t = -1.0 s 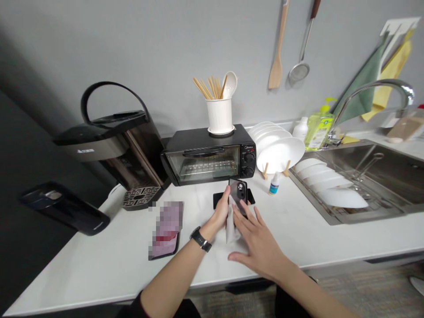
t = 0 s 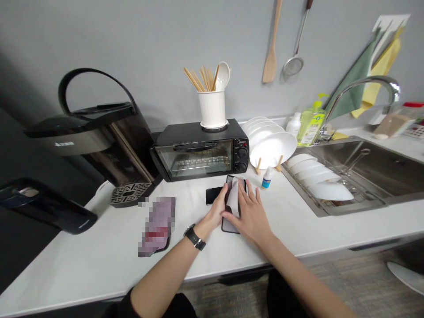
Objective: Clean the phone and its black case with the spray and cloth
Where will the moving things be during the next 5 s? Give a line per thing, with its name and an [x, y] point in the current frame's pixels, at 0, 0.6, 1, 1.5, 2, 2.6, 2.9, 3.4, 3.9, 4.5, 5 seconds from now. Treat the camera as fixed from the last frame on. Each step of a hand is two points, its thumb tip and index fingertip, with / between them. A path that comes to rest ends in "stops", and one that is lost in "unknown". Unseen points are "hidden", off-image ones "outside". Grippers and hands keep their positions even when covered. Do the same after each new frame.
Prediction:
black phone case: [233, 204] [233, 202] [233, 200] [235, 199] [236, 226] [235, 217] [229, 216] [231, 220] [235, 213] stops
white cleaning cloth: [233, 199] [231, 200] [235, 201] [228, 213] [237, 209] [243, 209] [230, 217] [235, 208] [218, 234] [227, 223] [215, 242]
right hand: [222, 212]/[236, 183] [218, 221]/[230, 188] [226, 223]/[237, 192] [222, 239]/[229, 202] [239, 222]/[232, 199] [258, 220]/[240, 199] [244, 228]/[227, 210] [251, 213]/[237, 193] [228, 243]/[223, 213] [233, 237]/[220, 214] [223, 276]/[206, 232]

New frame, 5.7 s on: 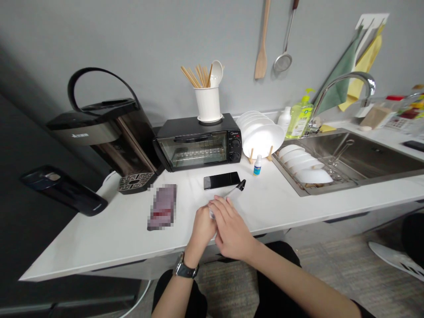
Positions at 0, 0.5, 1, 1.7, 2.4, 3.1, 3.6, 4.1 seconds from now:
white cleaning cloth: [215, 215] [235, 187] [223, 208] [226, 211] [235, 195] [232, 192] [236, 186] [223, 204]
left hand: [216, 210]/[220, 213] [223, 204]/[224, 209] [214, 214]/[221, 214] [214, 212]/[220, 213] [219, 209]/[224, 213] [220, 207]/[223, 212] [223, 204]/[223, 213] [216, 212]/[220, 216]
right hand: [221, 231]/[209, 205] [235, 202]/[226, 189] [219, 231]/[207, 207] [213, 240]/[205, 206] [223, 225]/[215, 202] [225, 221]/[216, 197] [239, 203]/[228, 183] [221, 229]/[207, 206]

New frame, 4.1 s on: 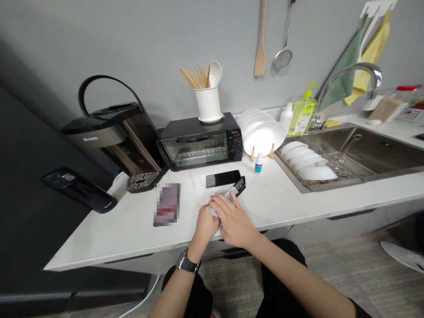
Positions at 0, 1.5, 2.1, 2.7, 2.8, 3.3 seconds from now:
white cleaning cloth: [224, 201] [211, 212] [229, 200] [235, 189] [227, 199] [236, 184]
left hand: [217, 209]/[222, 213] [218, 210]/[223, 206] [217, 209]/[222, 211] [221, 204]/[223, 211] [218, 208]/[222, 212] [224, 202]/[224, 210]
right hand: [222, 225]/[209, 203] [226, 228]/[208, 205] [220, 229]/[207, 204] [229, 217]/[217, 195] [221, 227]/[209, 202] [237, 204]/[228, 184]

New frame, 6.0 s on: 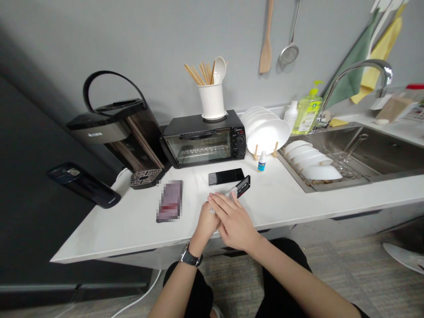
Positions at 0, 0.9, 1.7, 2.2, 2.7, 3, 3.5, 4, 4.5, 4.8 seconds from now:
black phone case: [234, 193] [234, 191] [229, 195] [230, 195] [222, 180] [221, 174] [231, 182] [234, 180] [230, 178] [228, 183]
white cleaning cloth: [222, 201] [235, 187] [242, 180] [242, 181] hidden hidden hidden [238, 167] [231, 165] [233, 166]
left hand: [221, 206]/[225, 205] [220, 205]/[223, 208] [225, 201]/[227, 208] [224, 202]/[226, 210] [223, 167]/[220, 159] [222, 169]/[220, 156] [237, 186]/[241, 177] [234, 184]/[239, 174] [232, 182]/[237, 175] [232, 185]/[236, 183]
right hand: [219, 223]/[207, 200] [208, 201]/[211, 204] [225, 188]/[225, 194] [222, 189]/[224, 194] [230, 167]/[225, 181] [237, 155]/[236, 173] [232, 170]/[221, 173] [244, 162]/[229, 166] [237, 159]/[220, 160] [228, 180]/[219, 174]

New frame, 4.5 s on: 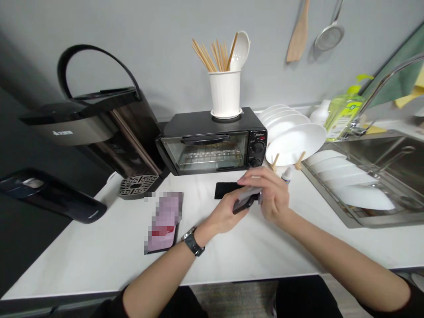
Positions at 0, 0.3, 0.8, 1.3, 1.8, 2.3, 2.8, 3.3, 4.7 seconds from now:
white cleaning cloth: [258, 194] [258, 192] [256, 205] [262, 178] [257, 186] [252, 180] [252, 177] [249, 177] [246, 176]
left hand: [249, 206]/[257, 196] [249, 210]/[255, 208] [254, 205]/[258, 203] [255, 204]/[258, 199] [254, 200]/[253, 196] [252, 199]/[252, 194] [249, 199]/[252, 195] [249, 200]/[249, 199] [249, 199]/[251, 185]
right hand: [270, 188]/[240, 182] [252, 216]/[236, 201] [248, 205]/[240, 203] [247, 205]/[238, 205] [245, 200]/[239, 197] [247, 197]/[238, 197] [248, 197]/[237, 198] [245, 198]/[236, 196] [242, 194]/[237, 191]

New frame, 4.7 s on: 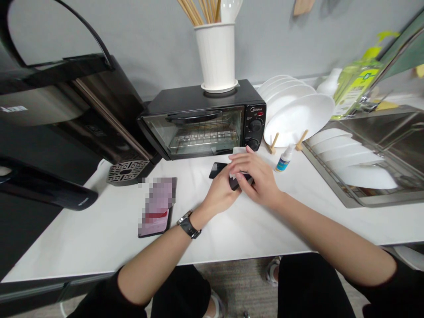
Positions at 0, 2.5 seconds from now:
black phone case: [238, 181] [222, 195]
left hand: [244, 182]/[246, 168] [230, 177]/[233, 175]
right hand: [235, 177]/[229, 174] [216, 226]/[205, 199]

